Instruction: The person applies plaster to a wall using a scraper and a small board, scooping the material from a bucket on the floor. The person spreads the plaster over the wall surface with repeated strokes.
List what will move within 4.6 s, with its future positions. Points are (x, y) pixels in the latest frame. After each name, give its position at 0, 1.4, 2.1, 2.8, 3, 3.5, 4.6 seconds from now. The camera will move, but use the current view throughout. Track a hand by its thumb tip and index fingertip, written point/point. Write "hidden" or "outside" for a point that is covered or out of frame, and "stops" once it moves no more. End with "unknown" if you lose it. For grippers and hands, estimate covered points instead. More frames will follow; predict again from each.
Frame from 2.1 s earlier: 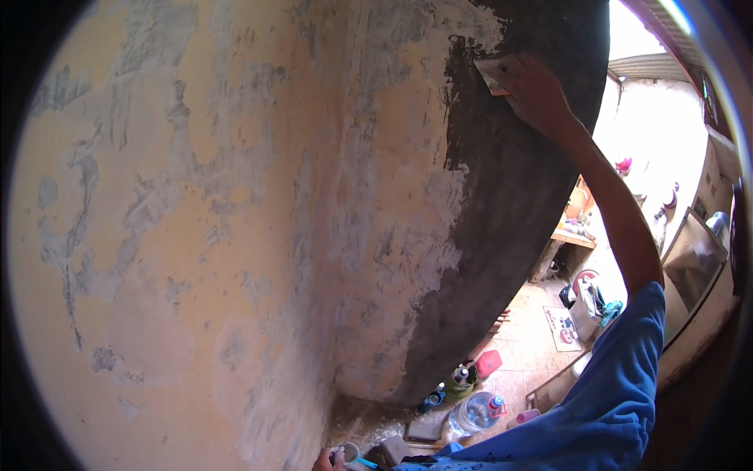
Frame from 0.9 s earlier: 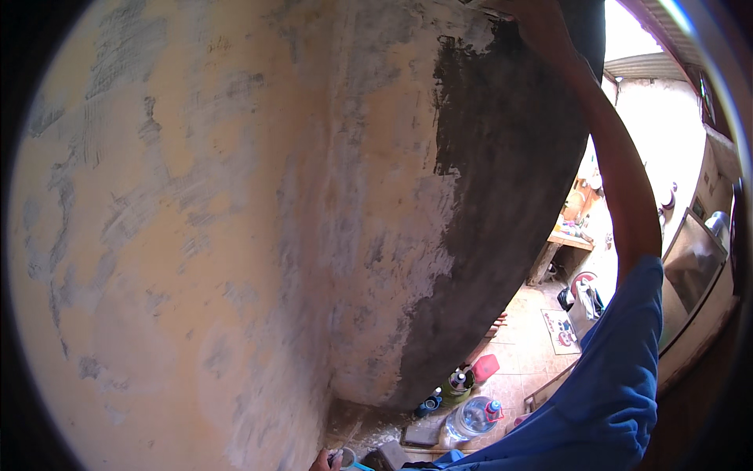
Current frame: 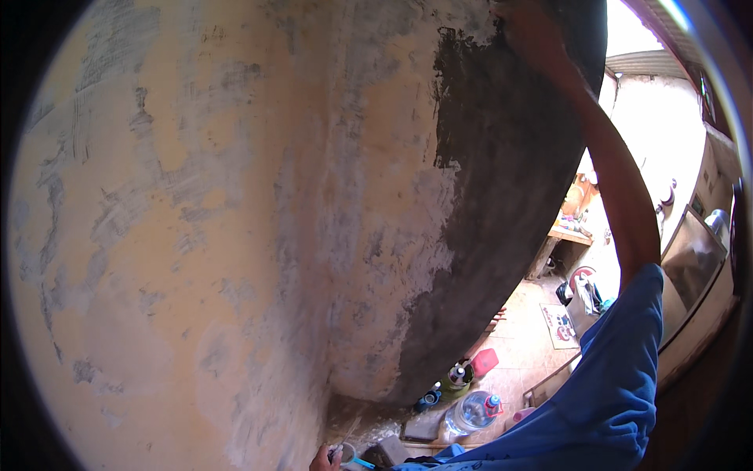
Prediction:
rectangular metal scraper with orange edge: (501, 9) (461, 21) (482, 17) (479, 30) (474, 141) (439, 273) (443, 279)
putty knife with handle: (333, 453) (336, 454) (337, 450) (346, 445) (367, 381) (396, 345) (369, 319)
left hand: (341, 452)/(336, 448) (342, 452)/(337, 449) (343, 448)/(338, 444) (352, 441)/(349, 437) (362, 405)/(366, 409) (385, 364)/(385, 357) (356, 378)/(350, 371)
right hand: (516, 28)/(504, 20) (476, 27)/(452, 12) (492, 23)/(473, 2) (484, 38)/(468, 25) (490, 157)/(477, 136) (456, 281)/(447, 259) (467, 289)/(452, 273)

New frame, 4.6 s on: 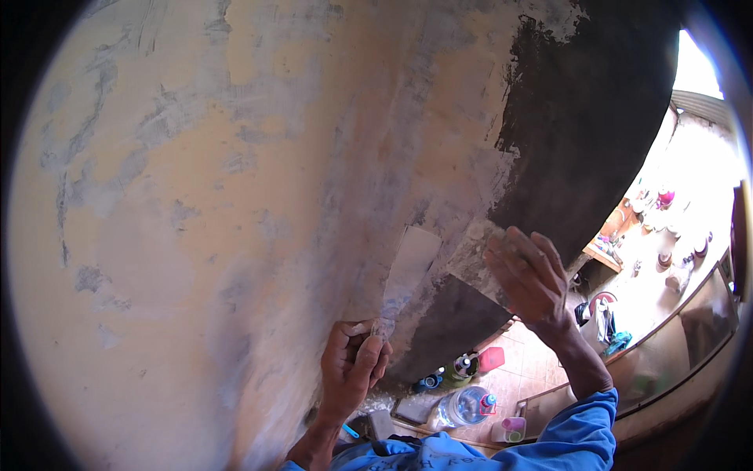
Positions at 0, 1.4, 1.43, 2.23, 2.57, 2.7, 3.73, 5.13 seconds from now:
rectangular metal scraper with orange edge: (484, 259) (550, 47) (546, 41) (553, 45) (546, 29) (525, 3) (448, 350) (394, 429)
putty knife with handle: (402, 283) (341, 346) (343, 345) (354, 348) (348, 354) (352, 352) (350, 369) (386, 428)
left hand: (376, 339)/(371, 332) (333, 378)/(333, 378) (334, 377)/(333, 377) (342, 379)/(341, 376) (336, 384)/(335, 385) (338, 384)/(337, 385) (336, 397)/(336, 395) (387, 453)/(383, 461)
right hand: (504, 275)/(494, 254) (574, 67)/(554, 32) (569, 60)/(547, 24) (572, 73)/(555, 37) (566, 53)/(543, 14) (544, 24)/outside (453, 362)/(449, 356) (399, 429)/(396, 432)

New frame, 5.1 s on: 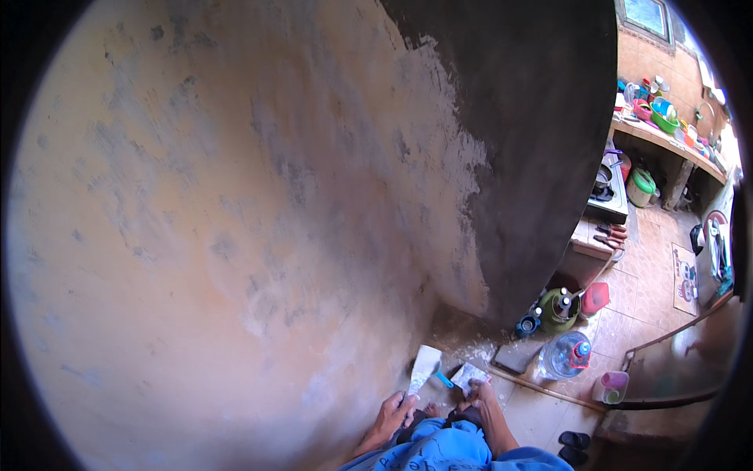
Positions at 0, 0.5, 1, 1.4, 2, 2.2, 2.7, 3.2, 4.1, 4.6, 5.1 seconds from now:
rectangular metal scraper with orange edge: (469, 378) (472, 385) (469, 394) (467, 410) (456, 415) (466, 401) (483, 375) (440, 388) stops
putty knife with handle: (421, 371) (409, 379) (409, 393) (402, 394) (403, 390) (414, 382) (421, 373) (423, 372) (427, 368) (429, 372) (427, 365)
left hand: (415, 398)/(413, 407) (410, 404)/(408, 412) (407, 415)/(404, 424) (399, 416)/(398, 424) (395, 404)/(394, 410) (406, 394)/(405, 399) (416, 382)/(412, 384) (418, 372)/(417, 376) (425, 374)/(422, 373) stops
right hand: (475, 379)/(470, 382) (477, 387)/(476, 384) (473, 397)/(469, 396) (471, 411)/(469, 411) (462, 415)/(461, 414) (471, 401)/(469, 400) (486, 375)/(483, 377) (444, 389)/(449, 378) (438, 391)/(440, 391) stops

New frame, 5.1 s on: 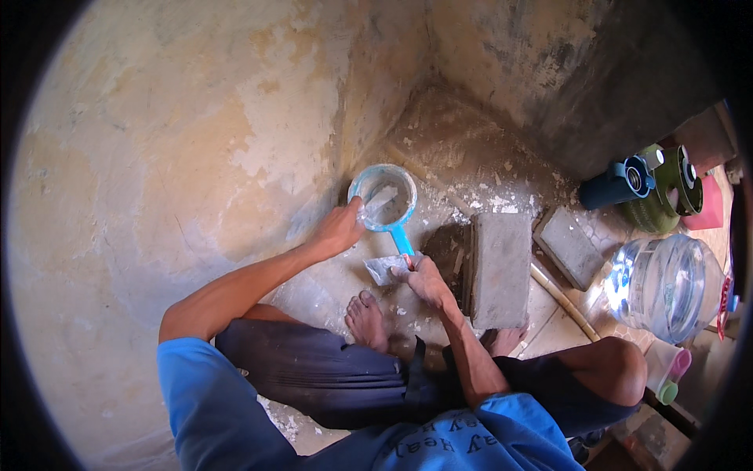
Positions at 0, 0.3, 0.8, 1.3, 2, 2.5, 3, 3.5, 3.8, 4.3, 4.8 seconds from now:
rectangular metal scraper with orange edge: (387, 270) (390, 262) (418, 192) (465, 170) hidden outside outside outside outside outside outside
putty knife with handle: (375, 204) (374, 207) (364, 175) (364, 168) (428, 265) (427, 297) (441, 296) (435, 304) (435, 299) stops
left hand: (361, 223)/(357, 208) (354, 226)/(346, 210) (342, 202)/(334, 183) (331, 197)/(328, 185) (405, 290)/(402, 283) (412, 305)/(409, 297) (415, 293)/(413, 288) stops
right hand: (394, 271)/(398, 270) (397, 266)/(405, 261) (432, 199)/(424, 192) (479, 187)/(472, 166) unknown

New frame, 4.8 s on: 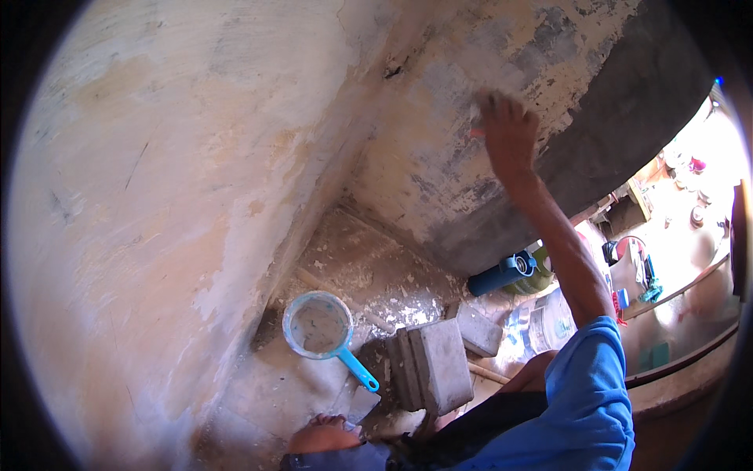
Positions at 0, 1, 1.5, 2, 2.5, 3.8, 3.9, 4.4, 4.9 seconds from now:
rectangular metal scraper with orange edge: (482, 112) (513, 152) (485, 124) (542, 149) (491, 165) (374, 325) (374, 328) (374, 334) (366, 338)
putty knife with handle: (360, 405) (354, 402) (351, 401) (350, 401) (348, 401) (327, 332) (329, 334) (328, 342) (323, 349)
left hand: (340, 406)/(332, 402) (342, 410)/(334, 406) (343, 414)/(335, 410) (345, 420)/(338, 415) (345, 420)/(337, 415) (365, 363)/(359, 357) (366, 367)/(362, 360) (366, 372)/(363, 367) (361, 377)/(355, 371)
right hand: (490, 113)/(486, 87) (513, 159)/(522, 124) (480, 141)/(483, 111) (536, 172)/(541, 133) (481, 181)/(491, 148) (571, 111)/(568, 97) (569, 108)/(565, 97) (562, 101)/(557, 88) (572, 184)/(571, 179)

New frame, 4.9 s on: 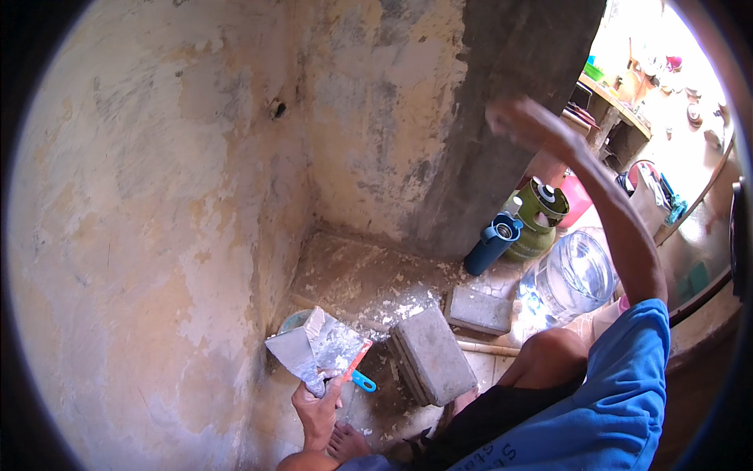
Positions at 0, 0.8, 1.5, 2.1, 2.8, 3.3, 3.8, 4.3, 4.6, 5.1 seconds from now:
rectangular metal scraper with orange edge: (337, 343) (369, 293) (373, 248) (264, 287) (248, 333) (234, 336) (249, 330) (263, 323) (261, 323) (270, 323)
putty knife with handle: (299, 358) (323, 292) (326, 261) (546, 86) (472, 39) (477, 12) (483, 22) (472, 63) (486, 34) (477, 27)
left hand: (339, 378)/(334, 373) (360, 333)/(358, 323) (383, 310)/(375, 284) (258, 337)/(253, 326) (245, 385)/(239, 372) (236, 381)/(233, 369) (246, 371)/(244, 363) (262, 367)/(259, 357) (263, 368)/(259, 357) (268, 364)/(263, 354)
right hand: (504, 129)/(500, 125) (425, 330)/(409, 327) (403, 332)/(390, 327) (598, 7)/(576, 6) outside outside outside outside outside outside

